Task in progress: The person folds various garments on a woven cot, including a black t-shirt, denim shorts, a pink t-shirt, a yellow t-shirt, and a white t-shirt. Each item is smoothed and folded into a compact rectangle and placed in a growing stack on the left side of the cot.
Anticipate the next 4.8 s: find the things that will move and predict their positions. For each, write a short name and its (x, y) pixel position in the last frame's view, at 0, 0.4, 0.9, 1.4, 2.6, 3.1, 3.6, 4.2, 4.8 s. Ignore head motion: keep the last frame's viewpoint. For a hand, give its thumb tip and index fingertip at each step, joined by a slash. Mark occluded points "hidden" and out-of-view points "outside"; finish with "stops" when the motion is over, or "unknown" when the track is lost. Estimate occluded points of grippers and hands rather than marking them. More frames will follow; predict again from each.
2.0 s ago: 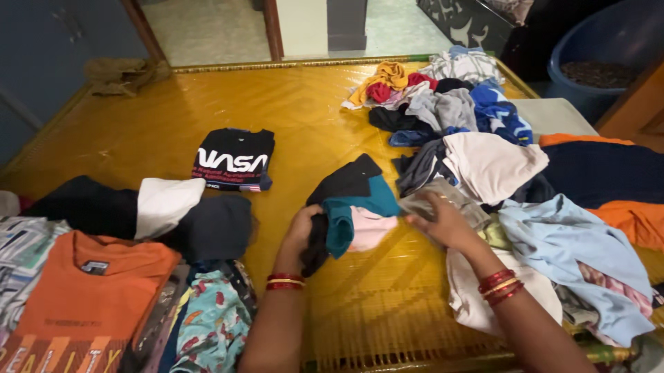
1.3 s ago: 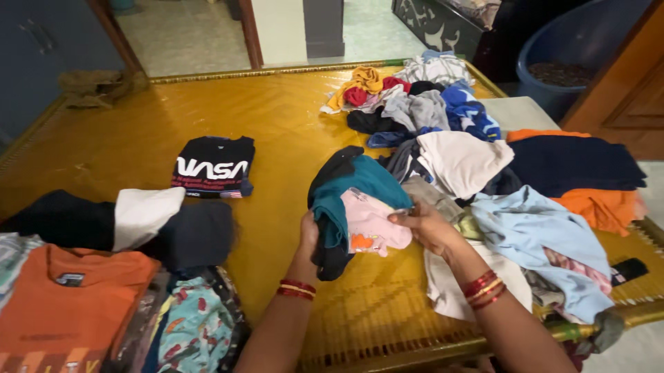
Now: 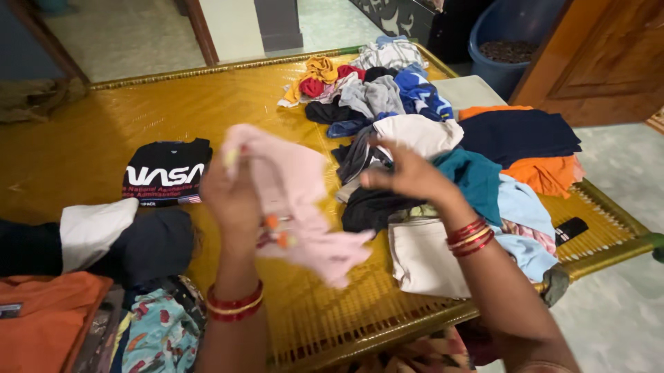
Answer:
pink printed t-shirt: (290, 207) (271, 260) (283, 250) (282, 254) (282, 262) (311, 216) (319, 194) (260, 98) (280, 229)
pale yellow shorts: (417, 211) (417, 211) (420, 203) (432, 151) (422, 173) stops
plain black garment: (373, 207) (382, 199) (370, 173) stops
left hand: (245, 150)/(246, 146) (324, 207)/(318, 195) (336, 242)/(333, 236) (335, 230)/(333, 225) (318, 214)/(314, 216) (274, 227)/(263, 187) (218, 188)/(218, 168) (127, 42)/(115, 33) (222, 288)/(220, 287)
right hand: (366, 181)/(373, 143) (428, 193)/(424, 186) (427, 191)/(427, 188) (485, 97)/(489, 89) (334, 208)/(322, 179) (345, 149)/(347, 147) (391, 125)/(394, 115) (352, 43)/(355, 34) (370, 249)/(353, 237)

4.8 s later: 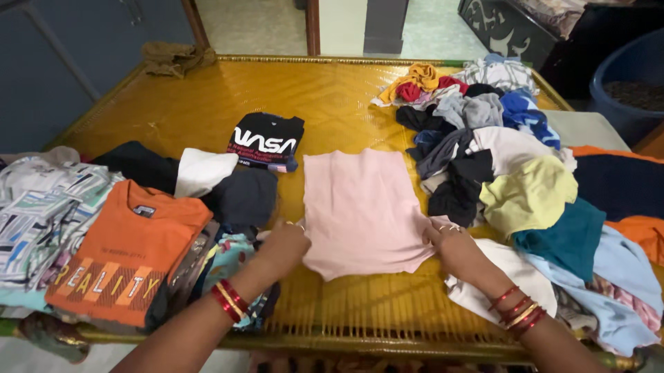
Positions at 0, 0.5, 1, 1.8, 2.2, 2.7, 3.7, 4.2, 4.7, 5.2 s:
pink printed t-shirt: (361, 212) (365, 213) (355, 213) (344, 212) (350, 212) (351, 214) (345, 211) (341, 215) (343, 212) (349, 215)
left hand: (298, 249)/(297, 247) (358, 241)/(354, 231) (411, 260)/(395, 221) (408, 172)/(399, 167) (375, 153)/(378, 156) (355, 161)/(348, 149) (398, 179)/(390, 171) (356, 200)/(359, 202) (350, 201)/(353, 200) (341, 200)/(335, 195)
right hand: (442, 256)/(428, 239) (461, 230)/(462, 228) (463, 221)/(471, 208) (415, 245)/(415, 233) (377, 260)/(375, 248) (363, 272)/(361, 251) (370, 273)/(377, 237) (352, 251)/(349, 243) (361, 232)/(367, 228) (382, 234)/(385, 226)

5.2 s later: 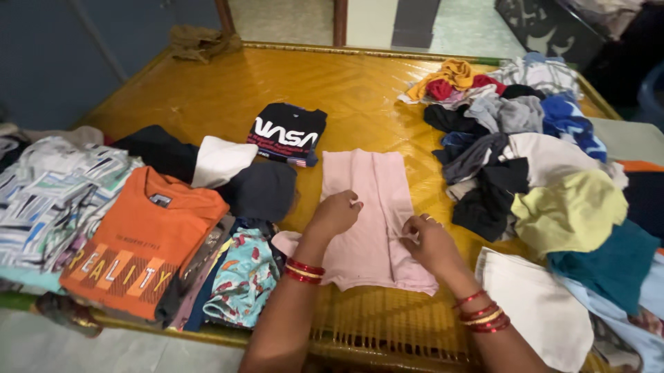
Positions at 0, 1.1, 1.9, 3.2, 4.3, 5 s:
pink printed t-shirt: (368, 220) (366, 218) (371, 215) (382, 218) stops
left hand: (361, 203)/(354, 197) (330, 208)/(329, 198) (328, 178)/(325, 168) (372, 198)/(368, 184) (379, 284)/(377, 283) (410, 237)/(397, 212)
right hand: (402, 242)/(406, 234) (376, 255)/(382, 240) (376, 239)/(379, 232) (408, 243)/(410, 233) (380, 260)/(372, 229) (478, 200)/(477, 194)

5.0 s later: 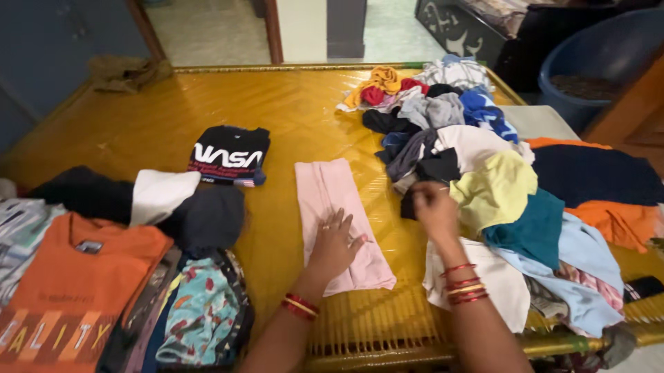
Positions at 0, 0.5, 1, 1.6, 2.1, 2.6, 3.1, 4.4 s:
pale yellow shorts: (496, 190) (487, 190) (365, 219) (354, 229) (381, 203) (379, 195) (365, 180) (367, 199)
left hand: (364, 238)/(350, 217) (371, 251)/(354, 221) (319, 211)/(332, 216) (330, 223)/(328, 210) (355, 175)/(359, 165) (378, 165)/(393, 142) (319, 139)/(329, 114) (313, 184)/(298, 177)
right hand: (419, 194)/(418, 188) (507, 174)/(522, 161) (354, 253)/(349, 246) (348, 212)/(349, 201) (386, 170)/(394, 159) (404, 181)/(415, 153) (434, 206)/(419, 196) (367, 189)/(352, 177)

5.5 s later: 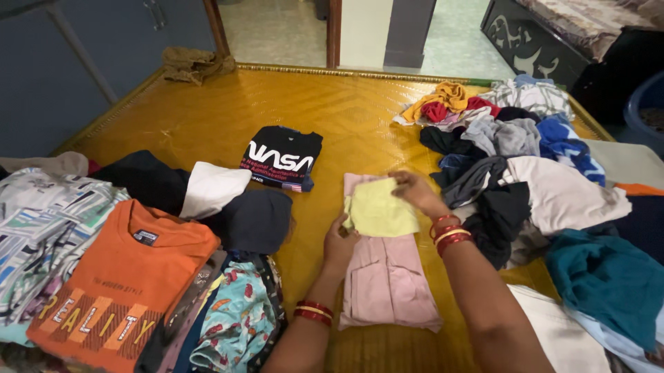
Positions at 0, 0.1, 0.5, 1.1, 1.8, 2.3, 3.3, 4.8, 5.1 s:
pink printed t-shirt: (386, 257) (386, 257) (386, 257) (386, 257) (386, 257) (387, 252) (385, 255) (382, 225) (382, 224)
pale yellow shorts: (382, 208) (383, 210) (381, 213) (381, 225) (385, 222) (393, 218) (393, 213) hidden hidden
left hand: (359, 233)/(349, 215) (359, 232)/(346, 217) (350, 234)/(344, 218) (378, 263)/(389, 253) (382, 244)/(395, 224) (394, 199)/(378, 190) (388, 205)/(382, 181) (361, 221)/(358, 206) (361, 234)/(358, 209)
right hand: (393, 195)/(391, 180) (393, 200)/(393, 183) (405, 209)/(407, 194) (397, 354)/(380, 315) (393, 335)/(375, 312) (394, 328)/(375, 305) (396, 324)/(375, 305) (395, 184)/(390, 178) (362, 218)/(354, 203)

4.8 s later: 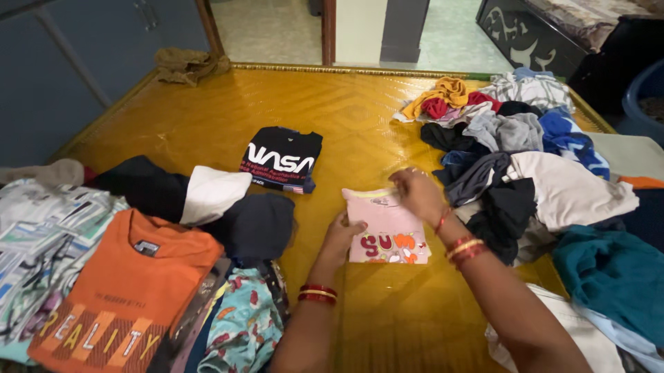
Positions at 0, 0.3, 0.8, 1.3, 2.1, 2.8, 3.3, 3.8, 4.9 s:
pink printed t-shirt: (386, 228) (386, 227) (388, 232) (388, 229) (385, 204) (114, 303) (106, 313) (97, 328) (112, 323)
pale yellow shorts: hidden hidden hidden hidden hidden (160, 336) (159, 345) (147, 350) (171, 341)
left hand: (365, 224)/(361, 209) (366, 237)/(361, 212) (357, 229)/(336, 220) (368, 242)/(352, 240) (321, 261)/(305, 254) (54, 324)/(29, 312) (44, 358)/outside (124, 253)/(127, 235) (420, 260)/(406, 234)
right hand: (399, 186)/(394, 180) (366, 222)/(358, 206) (413, 197)/(431, 194) (395, 222)/(408, 223) (393, 190)/(394, 179) (155, 273)/(171, 249) (199, 243)/(216, 212) (134, 274)/(121, 254) (466, 247)/(468, 237)

